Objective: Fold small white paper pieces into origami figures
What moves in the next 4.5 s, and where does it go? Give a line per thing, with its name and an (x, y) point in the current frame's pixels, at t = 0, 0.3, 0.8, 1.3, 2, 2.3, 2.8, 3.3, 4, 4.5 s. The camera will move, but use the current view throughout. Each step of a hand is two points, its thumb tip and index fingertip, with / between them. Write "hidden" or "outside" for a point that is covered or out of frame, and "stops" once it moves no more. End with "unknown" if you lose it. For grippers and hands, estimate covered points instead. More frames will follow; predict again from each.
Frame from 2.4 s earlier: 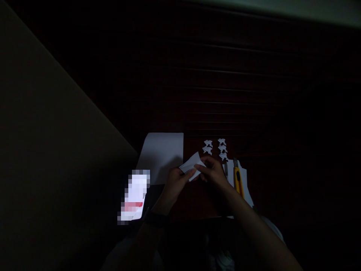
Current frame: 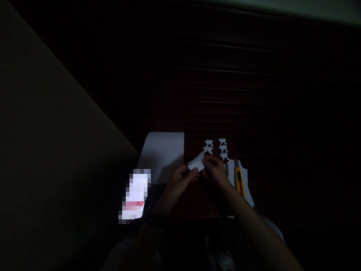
small white paper piece: (196, 163) (192, 166) (192, 165) (192, 170) (192, 167) (193, 167) (193, 167) (188, 162) (192, 173) (196, 188)
left hand: (198, 170)/(199, 168) (194, 170)/(194, 166) (194, 169)/(195, 167) (190, 172)/(191, 165) (186, 166)/(188, 161) (186, 166)/(188, 161) (186, 165)/(188, 161) (192, 167)/(190, 162) (183, 162)/(184, 154) (194, 174)/(193, 173)
right hand: (204, 160)/(202, 160) (202, 162)/(200, 161) (200, 165)/(200, 164) (198, 174)/(196, 165) (193, 173)/(191, 162) (192, 173)/(189, 163) (193, 170)/(192, 163) (200, 164)/(202, 156) (202, 165)/(199, 160) (198, 171)/(194, 165)

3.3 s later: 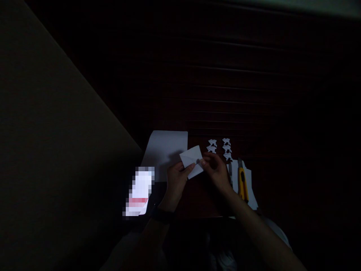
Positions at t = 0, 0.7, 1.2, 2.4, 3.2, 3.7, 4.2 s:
small white paper piece: (192, 161) (195, 172) (200, 187) (203, 179) (202, 181) stops
left hand: (196, 166)/(194, 161) (188, 160)/(188, 153) (198, 173)/(197, 172) (195, 170)/(193, 169) (197, 171)/(198, 173) (197, 172)/(198, 172) (199, 173)/(199, 171)
right hand: (204, 162)/(206, 155) (206, 164)/(203, 159) (202, 170)/(198, 164) (206, 168)/(202, 162) (206, 169)/(202, 163) (207, 168)/(202, 164) (204, 170)/(200, 164)

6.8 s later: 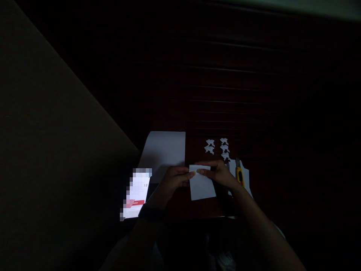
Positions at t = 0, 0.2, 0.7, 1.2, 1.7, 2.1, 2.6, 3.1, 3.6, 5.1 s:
small white paper piece: (202, 183) (202, 183) (203, 181) (202, 180) (202, 180) (202, 181) (203, 184) (203, 186) (203, 184) (202, 190)
left hand: (194, 173)/(197, 173) (194, 174)/(197, 173) (194, 174)/(196, 173) (193, 174)/(194, 171) (194, 174)/(194, 172) (198, 175)/(196, 176) (196, 174)/(195, 175) (195, 173)/(194, 175) (194, 172)/(194, 174) (199, 179)/(198, 181)
right hand: (201, 172)/(197, 164) (201, 172)/(197, 164) (203, 170)/(197, 165) (202, 172)/(197, 165) (202, 172)/(198, 163) (203, 172)/(199, 160) (203, 174)/(199, 164) (204, 177)/(198, 167) (204, 175)/(198, 165) (198, 174)/(194, 172)

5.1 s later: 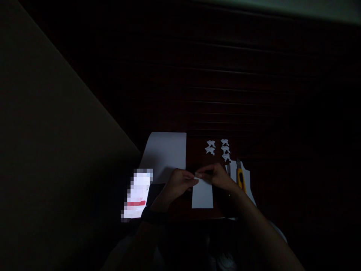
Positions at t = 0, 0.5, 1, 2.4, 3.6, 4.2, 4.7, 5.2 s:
left hand: (200, 181)/(199, 182) (200, 183)/(200, 183) (200, 185)/(199, 185) (199, 185)/(197, 186) (195, 181)/(195, 181) (195, 181)/(194, 180) (196, 172)/(197, 180) (196, 169)/(196, 175)
right hand: (199, 176)/(195, 174) (197, 177)/(197, 176) (198, 176)/(198, 177) (196, 176)/(197, 178) (202, 174)/(204, 180) (203, 174)/(206, 181) (201, 176)/(205, 183) (202, 171)/(205, 179)

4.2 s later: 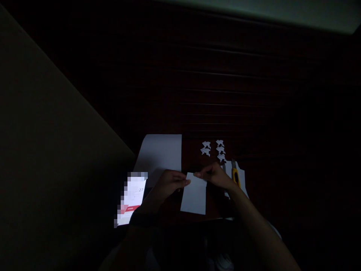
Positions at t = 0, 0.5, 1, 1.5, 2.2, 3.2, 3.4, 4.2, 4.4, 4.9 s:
small white paper piece: (195, 193) (194, 194) (193, 191) (191, 193) (185, 184) (196, 188) (198, 191) (203, 190) (206, 187) (206, 179)
left hand: (190, 182)/(189, 182) (191, 173)/(192, 181) (191, 170)/(191, 176) (192, 172)/(191, 177) (183, 165)/(183, 173) (193, 174)/(192, 173) (193, 174)/(193, 180) (191, 174)/(195, 176) (191, 174)/(194, 177) (183, 168)/(187, 168)
right hand: (197, 175)/(201, 182) (196, 177)/(200, 183) (197, 172)/(200, 180) (196, 175)/(198, 180) (207, 165)/(205, 171) (198, 174)/(206, 179) (198, 177)/(208, 181) (199, 171)/(201, 177) (202, 168)/(207, 175) (206, 162)/(209, 170)

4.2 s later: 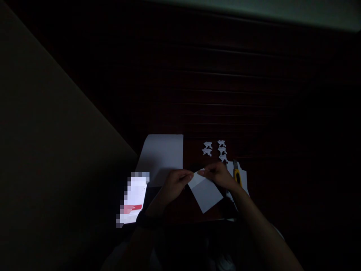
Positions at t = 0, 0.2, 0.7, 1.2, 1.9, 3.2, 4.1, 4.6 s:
small white paper piece: (205, 191) (208, 188) (209, 180) (192, 191) (191, 181) (196, 180) stops
left hand: (193, 175)/(197, 177) (193, 175)/(197, 178) (185, 169)/(189, 169) (192, 173)/(192, 181) (183, 165)/(185, 169) (190, 173)/(190, 175) stops
right hand: (201, 172)/(203, 178) (204, 170)/(209, 176) (208, 163)/(211, 171) (201, 175)/(198, 177) (204, 170)/(200, 169) (203, 172)/(199, 164) (204, 196)/(194, 188) (207, 200)/(195, 187)

